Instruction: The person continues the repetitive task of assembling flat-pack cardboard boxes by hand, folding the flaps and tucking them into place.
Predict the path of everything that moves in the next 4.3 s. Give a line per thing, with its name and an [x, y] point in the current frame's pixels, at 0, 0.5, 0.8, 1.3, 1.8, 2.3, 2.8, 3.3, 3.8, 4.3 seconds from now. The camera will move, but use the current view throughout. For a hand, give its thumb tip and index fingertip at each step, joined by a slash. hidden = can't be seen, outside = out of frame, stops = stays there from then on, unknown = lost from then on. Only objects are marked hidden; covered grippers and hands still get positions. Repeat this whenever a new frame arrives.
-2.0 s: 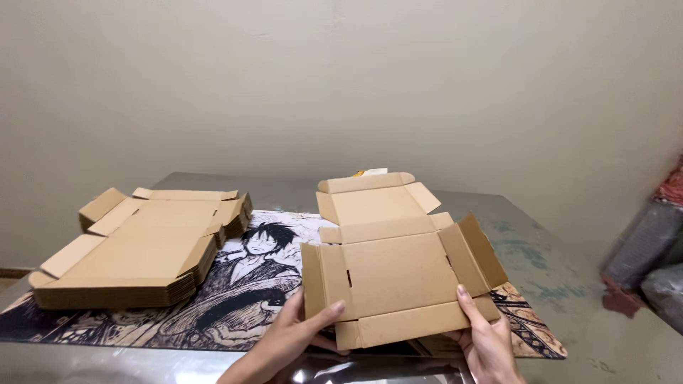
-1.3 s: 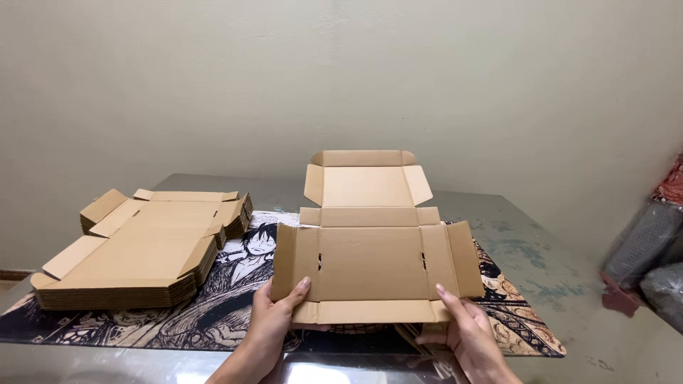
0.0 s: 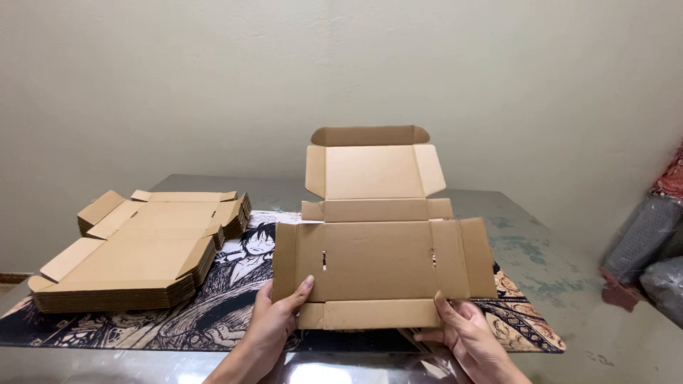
single brown cardboard box blank: [378, 235] [381, 243] [387, 242] [372, 247] [371, 246] [368, 248] [368, 249] [368, 250] [376, 245] [386, 246]
left hand: [310, 280]/[304, 271] [313, 283]/[315, 271] [318, 299]/[320, 281] [349, 321]/[333, 282] [348, 322]/[330, 278] [350, 323]/[329, 281] [351, 325]/[331, 280] [351, 324]/[331, 282] [352, 328]/[336, 289] [341, 299]/[323, 290]
right hand: [438, 299]/[424, 292] [442, 292]/[433, 279] [447, 289]/[437, 285] [431, 295]/[418, 292] [432, 292]/[415, 304] [455, 281]/[428, 286] [485, 275]/[425, 279] [469, 280]/[447, 271] [442, 287]/[442, 272] [452, 285]/[455, 273]

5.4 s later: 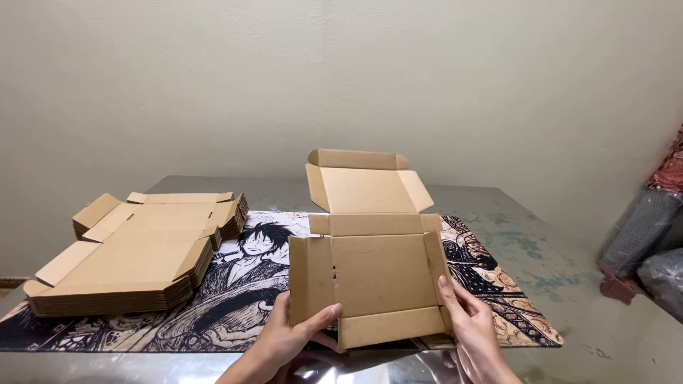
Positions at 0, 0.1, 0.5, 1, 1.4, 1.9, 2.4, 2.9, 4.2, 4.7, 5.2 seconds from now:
single brown cardboard box blank: [378, 247] [377, 247] [377, 246] [377, 248] [373, 244] [373, 241] [374, 245] [378, 245] [357, 243] [352, 242] [354, 247]
left hand: [338, 308]/[312, 294] [336, 306]/[311, 292] [331, 304]/[312, 289] [331, 303]/[317, 288] [329, 299]/[308, 287] [330, 298]/[308, 286] [329, 295]/[314, 285] [281, 262]/[318, 256] [301, 280]/[307, 265] [280, 270]/[278, 262] [301, 267]/[302, 278]
right hand: [444, 282]/[442, 274] [447, 278]/[446, 276] [438, 283]/[435, 265] [431, 287]/[430, 265] [431, 286]/[441, 267] [452, 280]/[456, 263] [455, 279]/[448, 282] [460, 277]/[449, 288] [433, 284]/[421, 300] [426, 292]/[421, 296] [427, 288]/[418, 307]

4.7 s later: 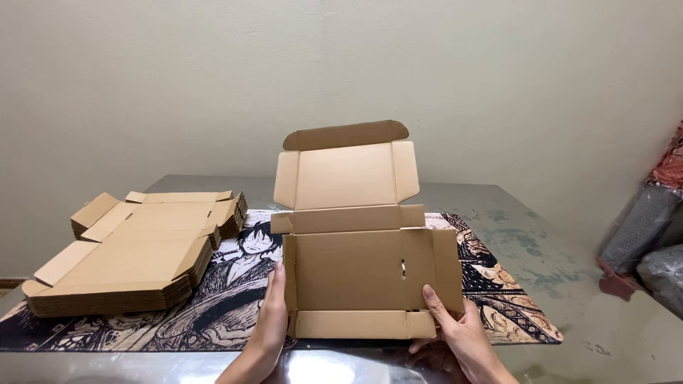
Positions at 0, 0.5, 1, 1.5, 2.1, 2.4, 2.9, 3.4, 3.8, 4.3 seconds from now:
single brown cardboard box blank: [350, 240] [352, 245] [353, 246] [356, 250] [356, 251] [358, 253] [360, 253] [357, 249] [356, 248] [356, 259]
left hand: [278, 268]/[276, 261] [299, 266]/[301, 277] [306, 268]/[298, 279] [308, 272]/[306, 266] [307, 270]/[308, 266] [299, 268]/[312, 264] [304, 278]/[308, 266] [300, 274]/[308, 268] [300, 274]/[307, 270] [313, 282]/[314, 276]
right hand: [425, 290]/[420, 294] [426, 286]/[417, 305] [426, 286]/[415, 304] [429, 285]/[418, 305] [430, 283]/[418, 308] [434, 284]/[422, 306] [437, 282]/[424, 302] [455, 274]/[437, 275] [455, 278]/[449, 268] [426, 295]/[426, 273]

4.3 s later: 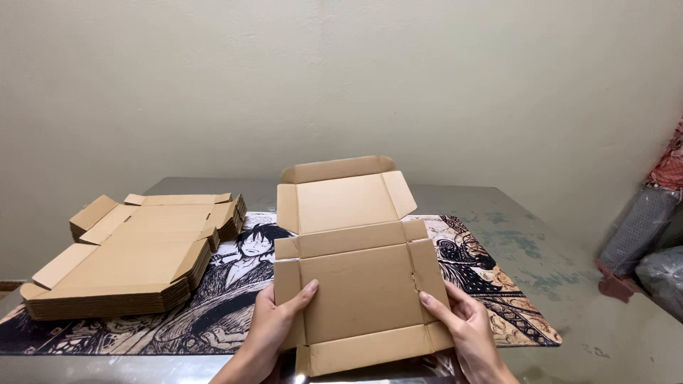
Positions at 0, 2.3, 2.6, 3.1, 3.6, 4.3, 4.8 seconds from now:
single brown cardboard box blank: [355, 261] [352, 263] [352, 262] [356, 232] [358, 231] [353, 230] [357, 240]
left hand: [313, 285]/[314, 279] [311, 285]/[311, 279] [311, 285]/[311, 279] [328, 244]/[320, 251] [332, 241]/[324, 246] [326, 240]/[318, 243] [327, 238]/[328, 245]

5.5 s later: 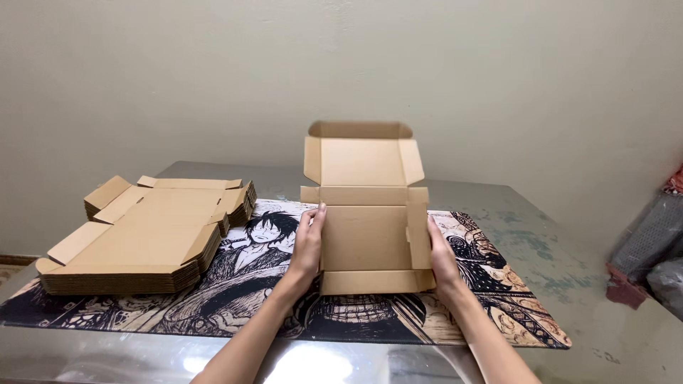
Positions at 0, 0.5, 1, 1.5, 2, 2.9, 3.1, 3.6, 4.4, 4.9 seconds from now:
single brown cardboard box blank: [364, 212] [370, 242] [380, 246] [374, 254] [374, 250] [375, 254] [376, 253] [372, 260] [378, 265] [377, 268]
left hand: [324, 206]/[327, 211] [329, 215]/[325, 209] [341, 231]/[344, 219] [337, 228]/[333, 229] [339, 225]/[323, 225] [329, 225]/[328, 224] [330, 215]/[332, 225] [326, 221]/[327, 230] [332, 234]/[336, 230] [320, 217]/[334, 227]
right hand: [425, 217]/[413, 215] [427, 226]/[432, 224] [427, 227]/[426, 223] [428, 221]/[413, 224] [424, 228]/[413, 219] [437, 240]/[432, 227] [440, 237]/[430, 221] [427, 236]/[422, 218] [423, 231]/[425, 229] [417, 233]/[420, 231]

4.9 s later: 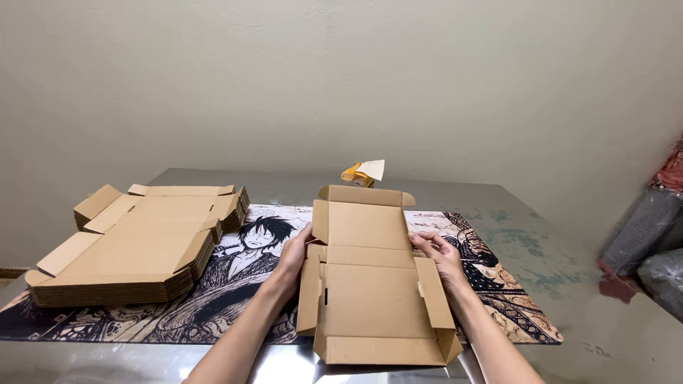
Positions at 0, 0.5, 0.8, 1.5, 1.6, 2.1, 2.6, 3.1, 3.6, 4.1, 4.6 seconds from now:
single brown cardboard box blank: [371, 272] [368, 278] [371, 280] [376, 294] [375, 298] [372, 302] stops
left hand: [313, 222]/[327, 232] [333, 232]/[329, 231] [332, 231]/[327, 229] [327, 247]/[325, 229] [328, 247]/[325, 231] [327, 241]/[325, 239] [329, 241]/[327, 237] [327, 240]/[327, 237] [324, 241]/[321, 229] [321, 241]/[318, 219] [323, 242]/[324, 217]
right hand: [410, 236]/[413, 234] [406, 235]/[407, 236] [418, 233]/[420, 229] [420, 238]/[424, 224] [419, 240]/[422, 222] [414, 243]/[414, 222] [413, 249]/[404, 223] [414, 251]/[404, 221] [413, 249]/[411, 219] stops

